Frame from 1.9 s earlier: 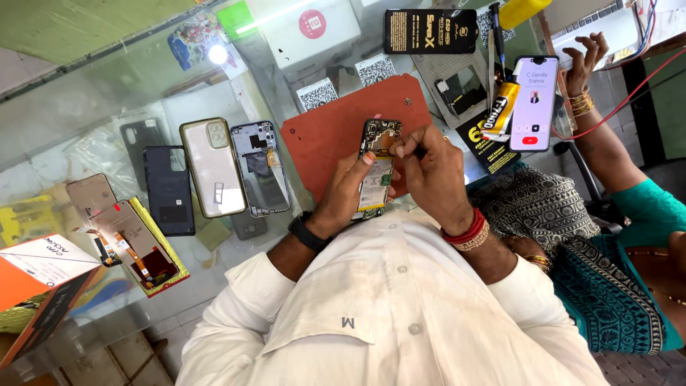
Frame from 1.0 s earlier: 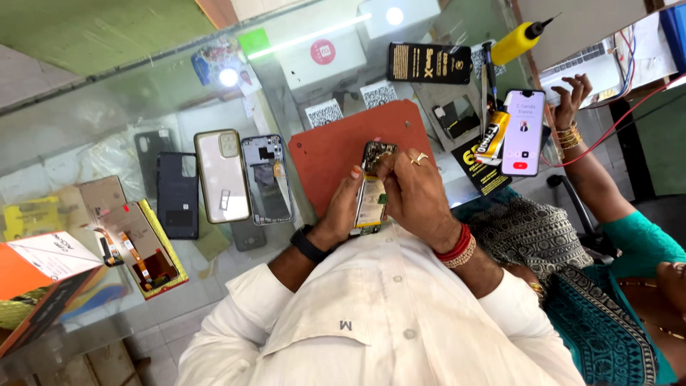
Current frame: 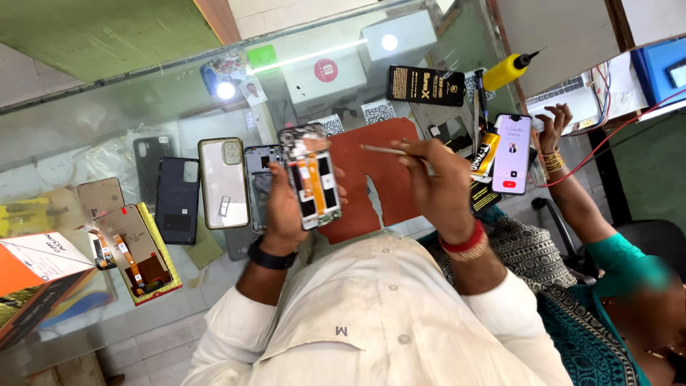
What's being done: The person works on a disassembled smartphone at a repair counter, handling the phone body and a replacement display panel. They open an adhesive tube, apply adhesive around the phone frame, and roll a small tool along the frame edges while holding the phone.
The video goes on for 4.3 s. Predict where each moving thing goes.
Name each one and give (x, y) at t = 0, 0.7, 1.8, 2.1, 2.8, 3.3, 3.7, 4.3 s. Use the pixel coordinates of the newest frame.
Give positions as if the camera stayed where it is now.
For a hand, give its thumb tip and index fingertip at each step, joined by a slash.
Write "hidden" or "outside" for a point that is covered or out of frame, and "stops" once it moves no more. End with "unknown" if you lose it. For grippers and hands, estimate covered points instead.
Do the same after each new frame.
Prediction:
opened smartphone body with exposed circuitry: (311, 177) (231, 184) (330, 194) (344, 201) (347, 194) (358, 207) (357, 200) (358, 201)
white phone battery with yellow edges: (386, 150) (321, 99) (320, 110) stops
left hand: (267, 166)/(326, 153) (181, 189)/(243, 154) (298, 176)/(347, 171) (321, 185)/(357, 179) (322, 179)/(362, 172) (337, 191)/(369, 193) stops
right hand: (403, 152)/(405, 149) (290, 141)/(292, 119) (360, 202)/(363, 196) (359, 198)/(358, 192) (360, 187)/(363, 193) (381, 198)/(379, 200) (372, 186)/(381, 191) (363, 188)/(377, 199)

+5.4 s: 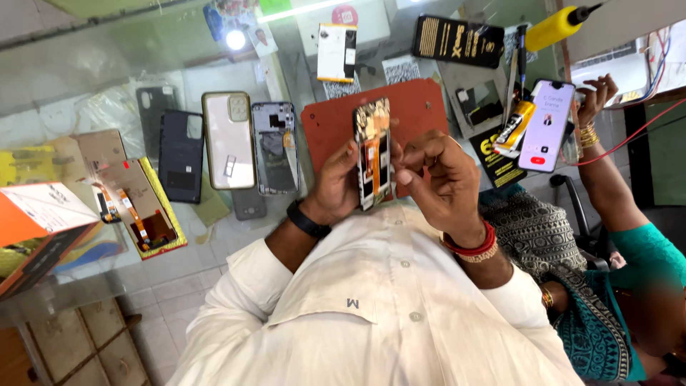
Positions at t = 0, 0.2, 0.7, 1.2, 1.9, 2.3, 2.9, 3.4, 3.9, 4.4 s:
opened smartphone body with exposed circuitry: (373, 153) (366, 150) (377, 183) (408, 204) (390, 161) (409, 162) (412, 145) stops
display panel with orange flex cable: hidden hidden hidden hidden (348, 224) (314, 214) (346, 224) (345, 221) (354, 248) (355, 265)
left hand: (348, 140)/(392, 125) (340, 156)/(382, 121) (375, 236)/(389, 166) (422, 267)/(424, 199) (319, 223)/(352, 201) (306, 208)/(317, 186) (323, 219)/(348, 201) (337, 203)/(344, 194) (360, 219)/(369, 213) (363, 237)/(377, 232)
right hand: (400, 174)/(409, 163) (378, 202)/(396, 167) (408, 244)/(425, 201) (456, 269)/(478, 233) (396, 271)/(445, 239) (392, 219)/(423, 193) (379, 224)/(394, 192) (365, 236)/(361, 225) (391, 220)/(392, 228) (404, 244)/(401, 253)

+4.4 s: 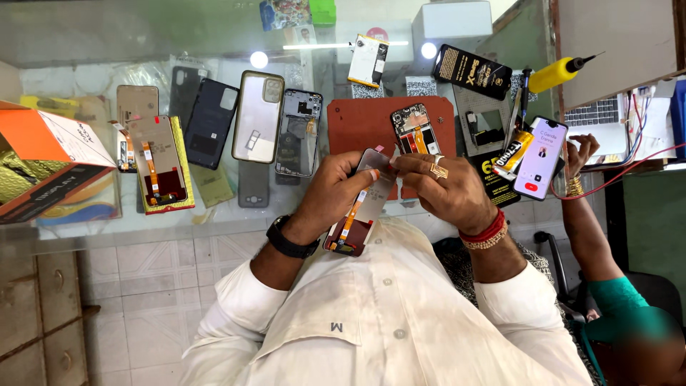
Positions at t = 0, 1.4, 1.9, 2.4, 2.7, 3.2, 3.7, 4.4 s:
display panel with orange flex cable: (361, 202) (362, 206) (348, 155) (357, 132) stops
left hand: (374, 172)/(387, 171) (374, 177)/(385, 177) (354, 125)/(352, 109) (382, 108)/(359, 73) (376, 110)/(355, 78) (383, 144)/(382, 120) (377, 161)/(375, 141) (367, 159)/(363, 141)
right hand: (412, 178)/(412, 178) (407, 168)/(401, 165) (465, 163)/(470, 163) (480, 208)/(479, 209) (493, 206)/(491, 202) (482, 141)/(490, 140) (421, 134)/(446, 110) (403, 119)/(439, 83)

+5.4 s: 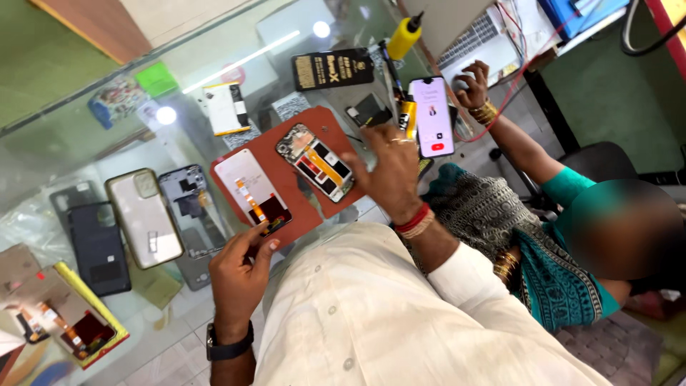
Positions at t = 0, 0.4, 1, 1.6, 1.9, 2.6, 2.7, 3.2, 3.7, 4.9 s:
display panel with orange flex cable: (253, 193) (253, 193) (253, 193) (253, 193) (253, 193) (247, 192) (247, 194) (249, 196) (261, 180) (274, 190)
left hand: (275, 241)/(265, 224) (307, 218)/(296, 202) (352, 209)/(343, 193) (240, 255)/(222, 255) (171, 264)/(149, 263) (19, 285)/outside (49, 273)/(20, 276) (113, 247)/(85, 244) (113, 254)/(87, 256) (250, 227)/(230, 206)
right hand: (344, 155)/(361, 129) (435, 141)/(474, 114) (437, 147)/(457, 128) (314, 218)/(320, 190) (245, 244)/(255, 189) (212, 242)/(208, 191) (218, 241)/(213, 190) (233, 241)/(231, 190) (231, 240)/(235, 210) (267, 219)/(265, 207)

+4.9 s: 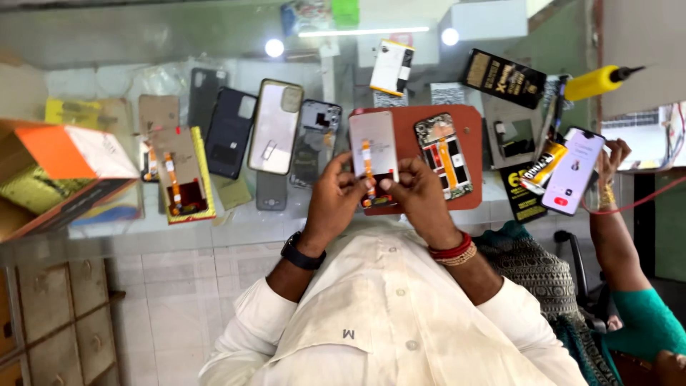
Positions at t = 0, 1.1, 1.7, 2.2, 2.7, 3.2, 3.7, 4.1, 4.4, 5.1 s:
display panel with orange flex cable: (375, 158) (351, 145) stops
yellow T-7000 adhesive tube: (542, 168) (542, 168) (542, 168) (542, 168) (542, 168) (542, 168) (542, 168) (542, 168) (542, 168) (568, 169)
left hand: (370, 180)/(358, 152) (379, 150)/(370, 122) (386, 145)/(373, 108) (381, 144)/(369, 107) (380, 160)/(369, 129) (362, 168)/(353, 140) (344, 173)/(340, 148) (395, 182)/(380, 136) (441, 178)/(434, 141) (520, 223)/(524, 207)
right hand: (384, 182)/(387, 170) (523, 197)/(525, 195) (516, 172)/(519, 170) (521, 184)/(511, 172) (512, 206)/(507, 191) (500, 234)/(500, 233) (444, 256)/(443, 258) (472, 249)/(473, 252) (508, 251)/(504, 253) (577, 195)/(584, 190)

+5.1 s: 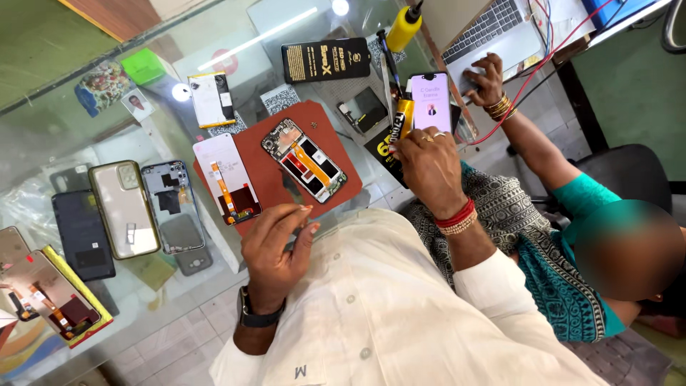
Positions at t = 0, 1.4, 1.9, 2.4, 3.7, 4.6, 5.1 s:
yellow T-7000 adhesive tube: (402, 121) (336, 159) (340, 168) (349, 178) (318, 169) (335, 167) (320, 162)
left hand: (315, 222)/(305, 208) (310, 196)/(310, 184) (318, 202)/(320, 201) (315, 201)/(317, 207) (300, 200)/(299, 209) (305, 202)/(305, 203) (297, 193)/(295, 200)
right hand: (393, 153)/(397, 147) (322, 198)/(327, 173) (332, 200)/(333, 198) (326, 204)/(324, 195) (314, 213)/(311, 185) (318, 196)/(336, 187) (306, 197)/(306, 191)

